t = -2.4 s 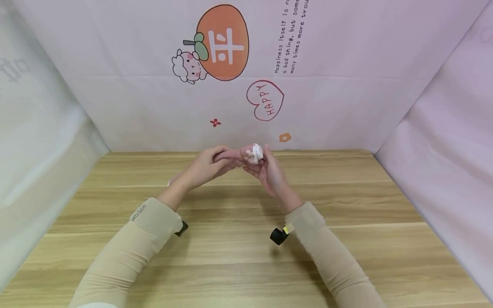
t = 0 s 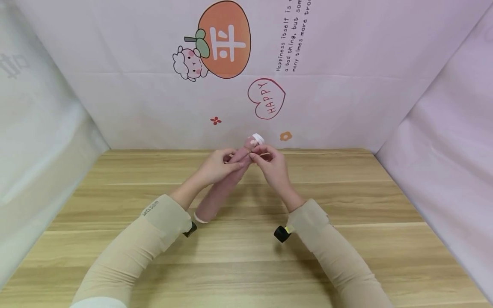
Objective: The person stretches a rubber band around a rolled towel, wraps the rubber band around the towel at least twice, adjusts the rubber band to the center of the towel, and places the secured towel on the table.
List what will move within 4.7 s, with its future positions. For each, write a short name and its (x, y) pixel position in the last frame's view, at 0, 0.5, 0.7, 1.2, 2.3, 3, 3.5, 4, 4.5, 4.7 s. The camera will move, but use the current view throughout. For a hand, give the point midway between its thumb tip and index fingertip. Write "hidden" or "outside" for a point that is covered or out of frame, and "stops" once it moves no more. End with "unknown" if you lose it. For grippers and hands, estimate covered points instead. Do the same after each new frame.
rolled pink towel: (227, 183) (241, 187) (246, 189) (256, 189) (256, 200) (256, 201) (255, 198) (257, 202) stops
thin rubber band: (247, 151) (248, 152) (248, 152) (247, 154) (237, 169) (238, 170) (237, 172) stops
left hand: (248, 161) (250, 162) (251, 164) (253, 168) (241, 163) (240, 163) (238, 163) (239, 165) stops
right hand: (257, 153) (257, 153) (257, 153) (256, 155) (245, 169) (245, 171) (242, 170) (243, 173) (246, 179) (247, 179)

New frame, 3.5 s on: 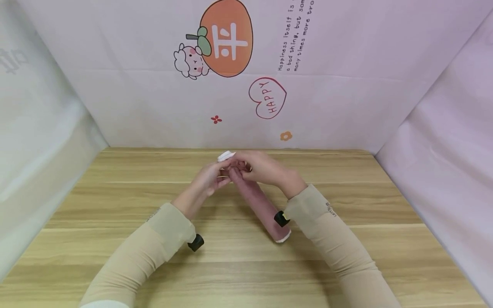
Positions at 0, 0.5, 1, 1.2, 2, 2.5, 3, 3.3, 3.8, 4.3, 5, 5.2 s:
thin rubber band: (237, 171) (236, 173) (237, 174) (237, 174) (239, 175) (237, 173) (239, 178) (237, 174) (237, 179) stops
right hand: (243, 170) (243, 172) (247, 179) (247, 178) (250, 177) (243, 174) (247, 178) (249, 176) (251, 180) (250, 185) (248, 179) (249, 177)

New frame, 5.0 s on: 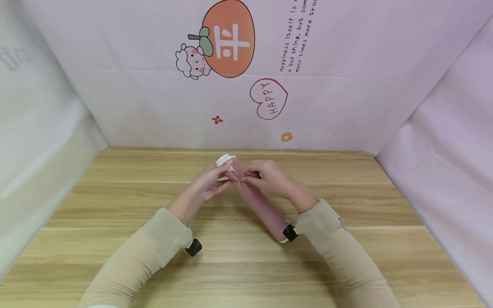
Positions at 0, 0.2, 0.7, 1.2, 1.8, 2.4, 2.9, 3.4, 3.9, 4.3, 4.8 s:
rolled pink towel: (255, 198) (255, 198) (258, 193) (255, 190) (240, 179) (244, 183) (254, 192) (254, 192) (257, 197) (260, 203) (259, 203)
left hand: (236, 164) (236, 164) (235, 162) (229, 166) (235, 167) (233, 167) (236, 168) (236, 169) (238, 171) stops
right hand: (248, 180) (250, 177) (250, 178) (248, 177) (244, 178) (241, 183) (242, 171) (241, 173) (243, 178) (247, 183) (253, 185)

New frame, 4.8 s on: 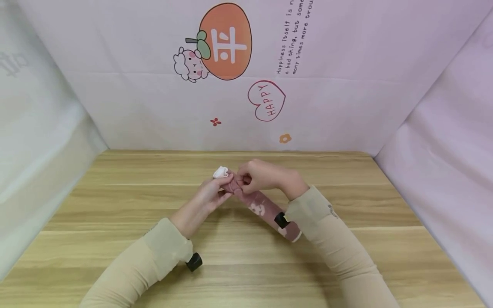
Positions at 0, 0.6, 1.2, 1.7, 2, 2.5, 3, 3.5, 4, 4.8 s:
rolled pink towel: (257, 204) (256, 203) (256, 202) (256, 203) (257, 205) (253, 202) (249, 200) (247, 198) stops
left hand: (237, 176) (236, 173) (236, 172) (236, 173) (238, 175) (234, 171) (230, 169) stops

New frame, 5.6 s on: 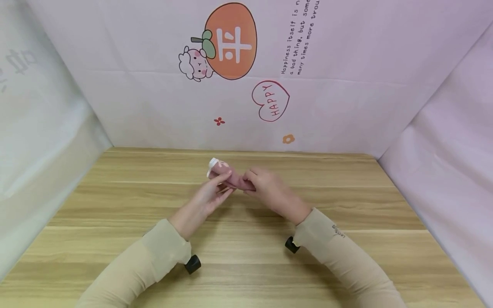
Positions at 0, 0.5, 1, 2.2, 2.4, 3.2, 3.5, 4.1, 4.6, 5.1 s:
rolled pink towel: (246, 185) (244, 185) (250, 192) (253, 199) (254, 200) (251, 195) (252, 196) stops
thin rubber band: (240, 181) (238, 182) (239, 185) (243, 191) (246, 189) stops
right hand: (249, 187) (247, 188) (246, 181) (251, 188) (255, 188) (261, 192) (261, 192) (256, 187) stops

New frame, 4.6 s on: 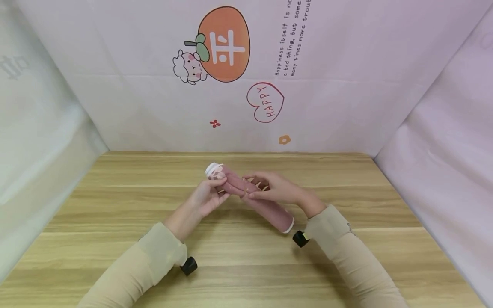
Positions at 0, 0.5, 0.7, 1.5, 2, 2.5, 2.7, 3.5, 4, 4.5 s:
left hand: (231, 177) (231, 181) (231, 181) (235, 177) (238, 176) (236, 176) (239, 177) (238, 174) (243, 180) (239, 173)

